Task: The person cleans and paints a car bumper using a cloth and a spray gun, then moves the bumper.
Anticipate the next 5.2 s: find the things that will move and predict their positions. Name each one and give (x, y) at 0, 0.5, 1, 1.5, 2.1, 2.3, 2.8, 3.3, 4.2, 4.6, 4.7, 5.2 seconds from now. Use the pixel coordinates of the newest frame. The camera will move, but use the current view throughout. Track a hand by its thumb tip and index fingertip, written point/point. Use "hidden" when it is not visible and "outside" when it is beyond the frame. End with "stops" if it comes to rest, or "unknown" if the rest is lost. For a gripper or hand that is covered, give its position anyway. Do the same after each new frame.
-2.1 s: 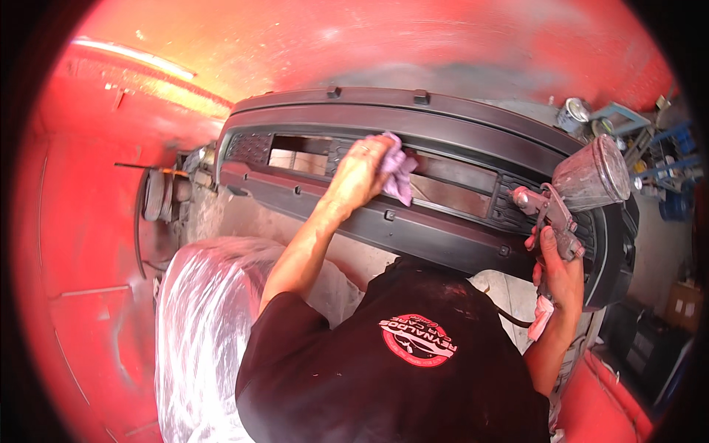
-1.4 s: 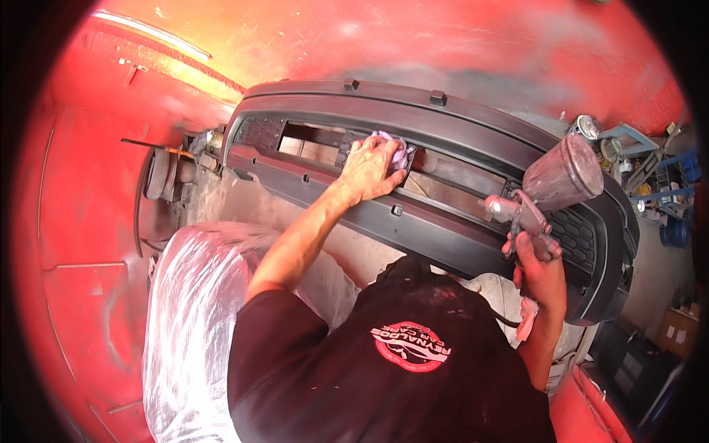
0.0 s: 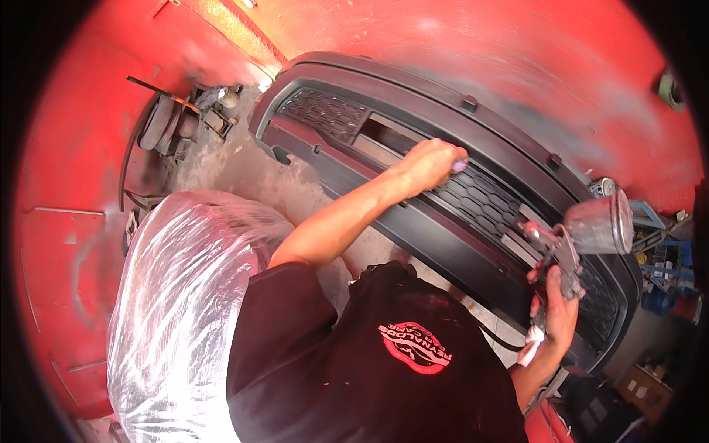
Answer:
metal spray gun with paint cup: (571, 244) (522, 273) (539, 291) (540, 314) (517, 242) (540, 276) (581, 323) (585, 333) (621, 251) (640, 243) (640, 241) (612, 269)
purple cloth: (458, 165) (446, 191) (420, 121) (451, 92) (454, 220) (470, 244) (518, 315) (546, 325) hidden hidden hidden (616, 300)
left hand: (447, 173)/(461, 169) (484, 212)/(481, 211) (418, 120)/(424, 110) (489, 84)/(482, 73) (470, 225)/(475, 228) (487, 256)/(486, 259) (526, 318)/(523, 321) (546, 336)/(544, 335) (593, 267)/(593, 262) (612, 280)/(607, 280) (617, 279)/(613, 278) (619, 275)/(613, 285)
right hand: (555, 263)/(542, 260) (517, 280)/(505, 276) (526, 301)/(516, 301) (529, 313)/(515, 309) (491, 250)/(502, 247) (521, 267)/(528, 262) (576, 317)/(566, 307) (579, 326)/(570, 321) (619, 274)/(616, 263) (639, 267)/(634, 254) (640, 266)/(634, 253) (618, 290)/(611, 274)

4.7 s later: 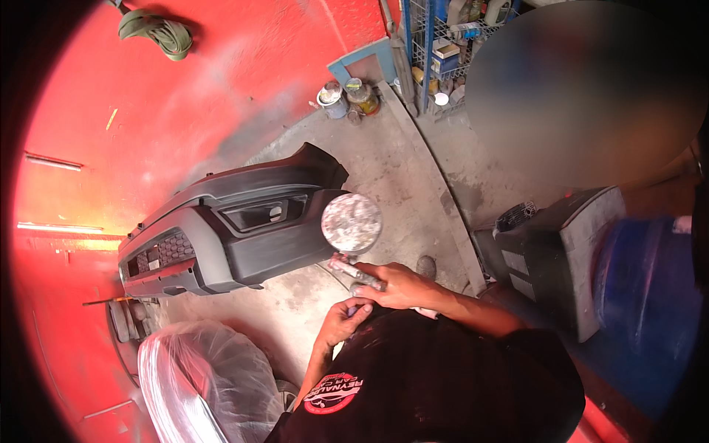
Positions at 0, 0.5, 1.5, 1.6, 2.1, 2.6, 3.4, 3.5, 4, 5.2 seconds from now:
metal spray gun with paint cup: (351, 248) (327, 315) (301, 379) (304, 382) (309, 370) (340, 372) (271, 396) (284, 402) (340, 423) outside
purple cloth: hidden (357, 349) (334, 380) (335, 379) (349, 366) (373, 361) (297, 395) (307, 397) (333, 404) hidden
left hand: (368, 310)/(371, 306) (337, 320)/(355, 325) (307, 373)/(314, 368) (310, 373)/(318, 369) (319, 365)/(329, 360) (342, 366)/(358, 358) (278, 396)/(289, 390) (287, 398)/(297, 392) (332, 419)/(335, 409) outside
right hand: (363, 291)/(356, 269) (366, 329)/(350, 311) (305, 343)/(294, 328) (307, 333)/(296, 319) (317, 302)/(304, 292) (309, 317)/(300, 312) (248, 341)/(244, 333) (246, 348)/(244, 342) (262, 422)/(263, 418) outside

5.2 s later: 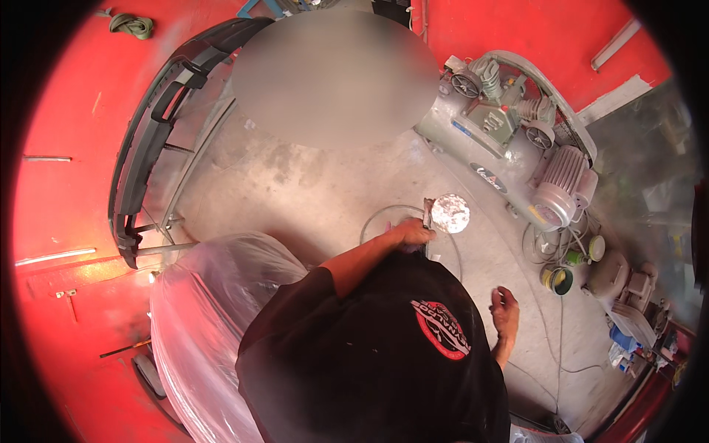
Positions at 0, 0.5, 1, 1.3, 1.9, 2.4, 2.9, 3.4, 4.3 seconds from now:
metal spray gun with paint cup: (440, 218) (398, 182) (386, 172) (422, 192) (423, 186) (427, 188) (413, 183) (376, 175) (355, 191)
left hand: (433, 235)/(425, 237) (400, 202)/(402, 207) (385, 206)/(383, 207) (408, 230)/(410, 221) (415, 220)/(412, 216) (422, 217)/(416, 218) (401, 208)/(396, 214) (385, 197)/(384, 206) (375, 197)/(379, 201)
right hand: (493, 291)/(497, 289) (469, 247)/(476, 242) (300, 193)/(312, 193) (301, 198)/(312, 196) (328, 180)/(343, 188) (314, 188)/(322, 189) (349, 216)/(366, 212) (447, 292)/(449, 302) (459, 174)/(461, 173)

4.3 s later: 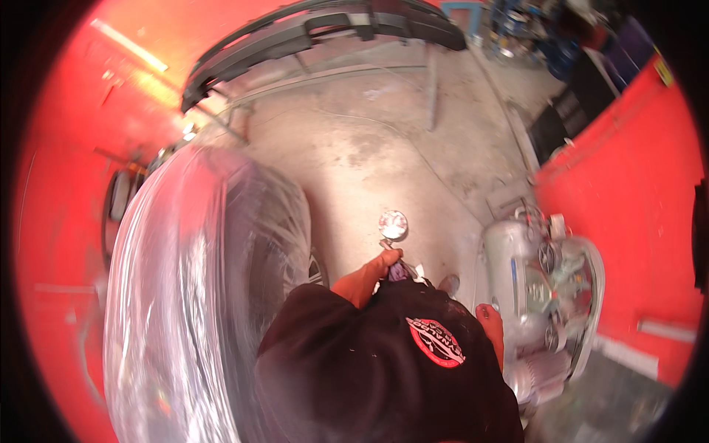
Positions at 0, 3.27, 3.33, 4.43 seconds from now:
metal spray gun with paint cup: (392, 235) hidden hidden (417, 304)
purple cloth: (397, 271) (159, 166) (181, 177) (391, 264)
long air hose: (421, 155) (130, 219) (153, 238) (409, 400)
left hand: (402, 256)/(402, 260) (117, 163)/(121, 187) (134, 177)/(142, 200) (398, 302)/(396, 295)

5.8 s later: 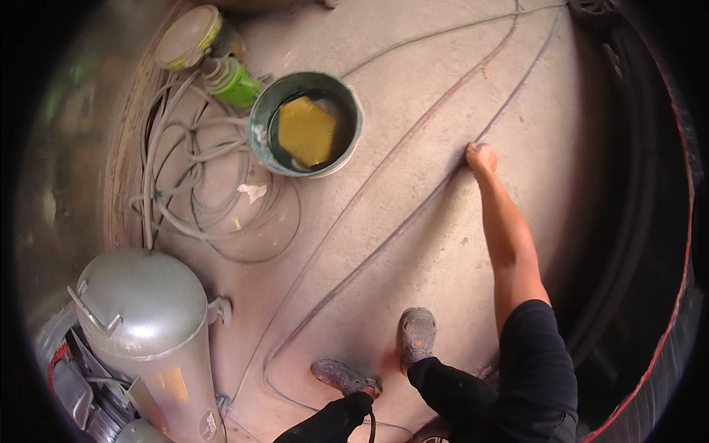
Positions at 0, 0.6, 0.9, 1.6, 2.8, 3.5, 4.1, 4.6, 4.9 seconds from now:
long air hose: (465, 158) (639, 235) hidden outside outside outside stops
left hand: (368, 370)/(369, 370) (303, 439)/(304, 435) outside outside outside outside outside outside outside
right hand: (469, 143)/(474, 156) (606, 155)/(590, 168) (539, 420)/(525, 413) (634, 412)/(616, 425) outside outside outside outside outside

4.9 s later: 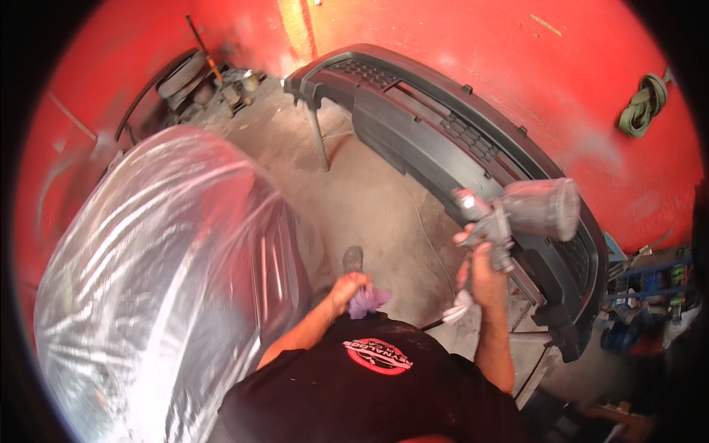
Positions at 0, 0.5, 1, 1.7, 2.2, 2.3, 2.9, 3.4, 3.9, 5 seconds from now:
metal spray gun with paint cup: (512, 219) (511, 119) (455, 89) (355, 52) (371, 56) (371, 56) (328, 62) (324, 57) (325, 54) (400, 83)
purple cloth: (367, 299) (330, 242) (282, 58) (330, 59) (305, 92) (303, 96) (288, 89) (278, 89) (286, 66) (328, 55)
left hand: (370, 282)/(371, 286) (326, 237)/(323, 237) (283, 49)/(276, 48) (336, 55)/(342, 51) (304, 89)/(328, 90) (318, 98)/(328, 102) (304, 82)/(315, 93) (286, 87)/(281, 97) (292, 63)/(298, 69) (327, 51)/(337, 50)
right hand: (484, 240)/(470, 230) (512, 126)/(491, 139) (438, 90)/(430, 108) (333, 50)/(339, 64) (344, 52)/(353, 61) (347, 49)/(347, 61) (318, 50)/(329, 58) (316, 55)/(319, 72) (311, 53)/(307, 70) (383, 79)/(376, 102)

